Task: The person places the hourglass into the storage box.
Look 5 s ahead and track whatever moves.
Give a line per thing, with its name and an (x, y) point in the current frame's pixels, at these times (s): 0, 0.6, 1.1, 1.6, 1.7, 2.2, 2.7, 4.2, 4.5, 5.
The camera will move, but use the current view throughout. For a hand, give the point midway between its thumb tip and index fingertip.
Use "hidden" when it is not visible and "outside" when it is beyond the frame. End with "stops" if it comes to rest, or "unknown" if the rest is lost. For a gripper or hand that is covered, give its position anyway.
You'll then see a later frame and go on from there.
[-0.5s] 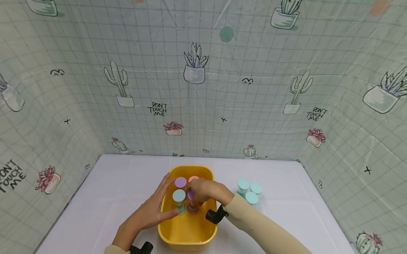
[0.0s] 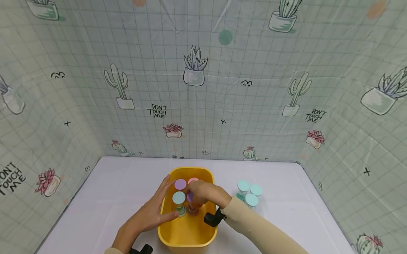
teal hourglass: (256, 192) (256, 192) (256, 192) (256, 192) (256, 192) (256, 192) (256, 192) (255, 189) (257, 184) (255, 175)
right hand: (191, 202) (193, 203) (196, 196) (231, 176) (242, 177) (259, 188) (252, 190) (254, 188) (255, 181) (254, 170)

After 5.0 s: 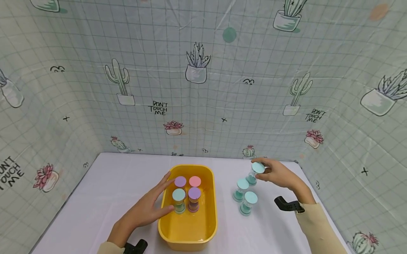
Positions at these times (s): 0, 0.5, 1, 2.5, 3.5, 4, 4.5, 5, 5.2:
teal hourglass: (255, 174) (254, 164) (225, 165) (182, 211) (182, 218) (181, 217) stops
right hand: (254, 168) (252, 159) (224, 160) (181, 207) (181, 212) (179, 214) (178, 213) (179, 214) (180, 209)

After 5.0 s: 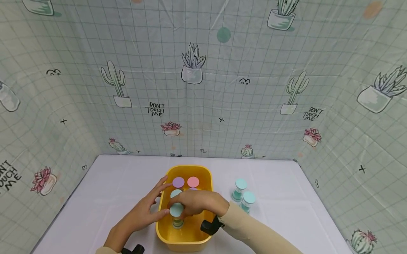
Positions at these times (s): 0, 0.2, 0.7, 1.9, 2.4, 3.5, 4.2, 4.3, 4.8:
right hand: (177, 214) (178, 210) (209, 182) (241, 180) (238, 184) (235, 182) (235, 182) (235, 182) (233, 179)

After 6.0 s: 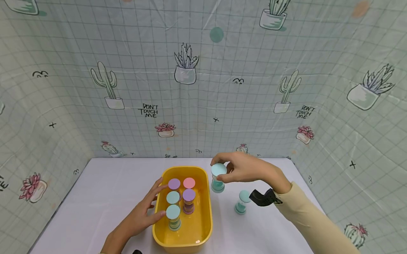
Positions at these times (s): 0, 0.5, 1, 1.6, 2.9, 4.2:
teal hourglass: (218, 177) (199, 187) (191, 203) (188, 214) stops
right hand: (216, 173) (198, 184) (189, 201) (186, 211) stops

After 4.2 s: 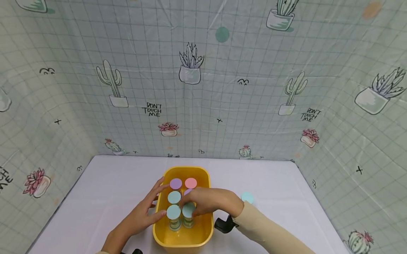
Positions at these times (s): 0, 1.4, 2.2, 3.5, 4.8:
teal hourglass: (247, 199) (245, 205) (240, 200) (220, 188) (186, 222)
right hand: (188, 212) (246, 197) (237, 192) (214, 185) (183, 221)

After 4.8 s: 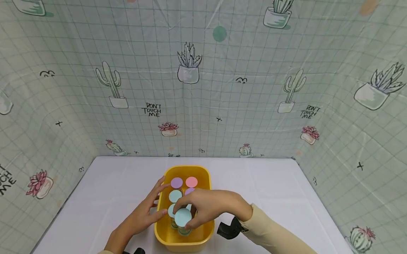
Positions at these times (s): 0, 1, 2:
teal hourglass: (184, 222) (182, 232) (182, 230)
right hand: (183, 220) (183, 235) (180, 227)

